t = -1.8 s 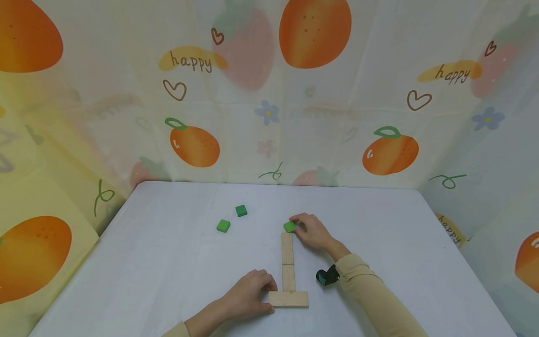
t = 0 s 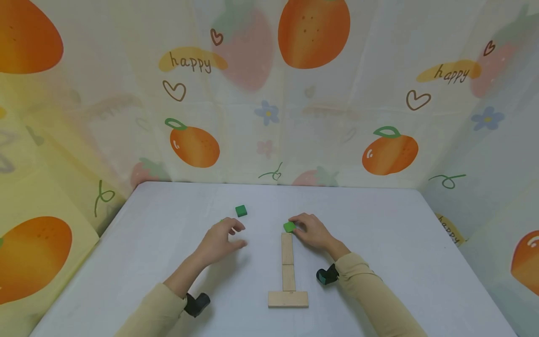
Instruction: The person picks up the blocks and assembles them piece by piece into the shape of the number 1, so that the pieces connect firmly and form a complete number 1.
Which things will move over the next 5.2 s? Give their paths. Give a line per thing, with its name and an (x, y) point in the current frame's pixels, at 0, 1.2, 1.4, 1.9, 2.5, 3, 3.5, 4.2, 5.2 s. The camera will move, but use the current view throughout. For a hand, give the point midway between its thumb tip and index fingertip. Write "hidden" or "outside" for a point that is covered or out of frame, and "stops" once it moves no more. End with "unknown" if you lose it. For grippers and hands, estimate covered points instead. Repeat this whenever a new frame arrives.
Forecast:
light green square block: hidden (222, 226) (223, 226) (223, 225) (233, 223) (248, 223) (260, 225) (268, 227) (276, 228)
left hand: (240, 235) (217, 226) (217, 227) (216, 227) (227, 224) (242, 224) (254, 227) (263, 228) (270, 228)

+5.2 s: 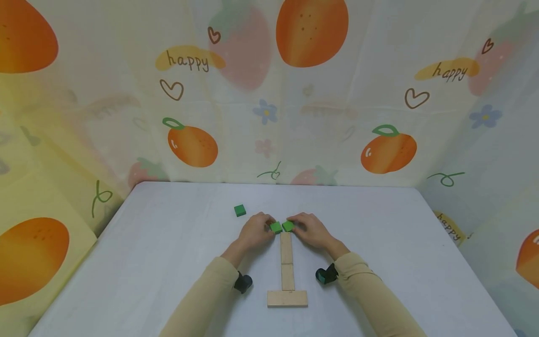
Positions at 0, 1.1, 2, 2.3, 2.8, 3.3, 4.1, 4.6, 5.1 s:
left hand: (269, 227) (272, 228) (270, 227) (266, 223) (251, 211) (238, 208) (233, 210) (233, 209) (237, 212)

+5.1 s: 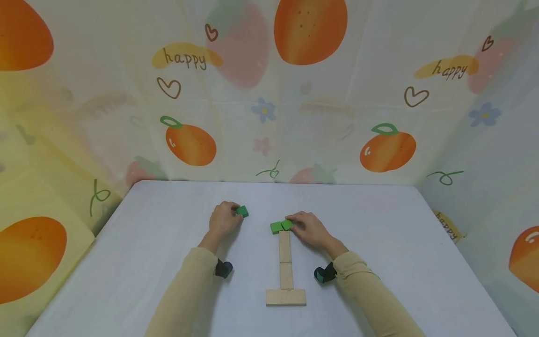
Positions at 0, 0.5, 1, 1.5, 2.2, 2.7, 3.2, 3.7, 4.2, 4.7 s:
dark green square block: (242, 212) (252, 217) (258, 226) (263, 230) stops
left hand: (235, 211) (246, 217) (252, 227) (257, 231) stops

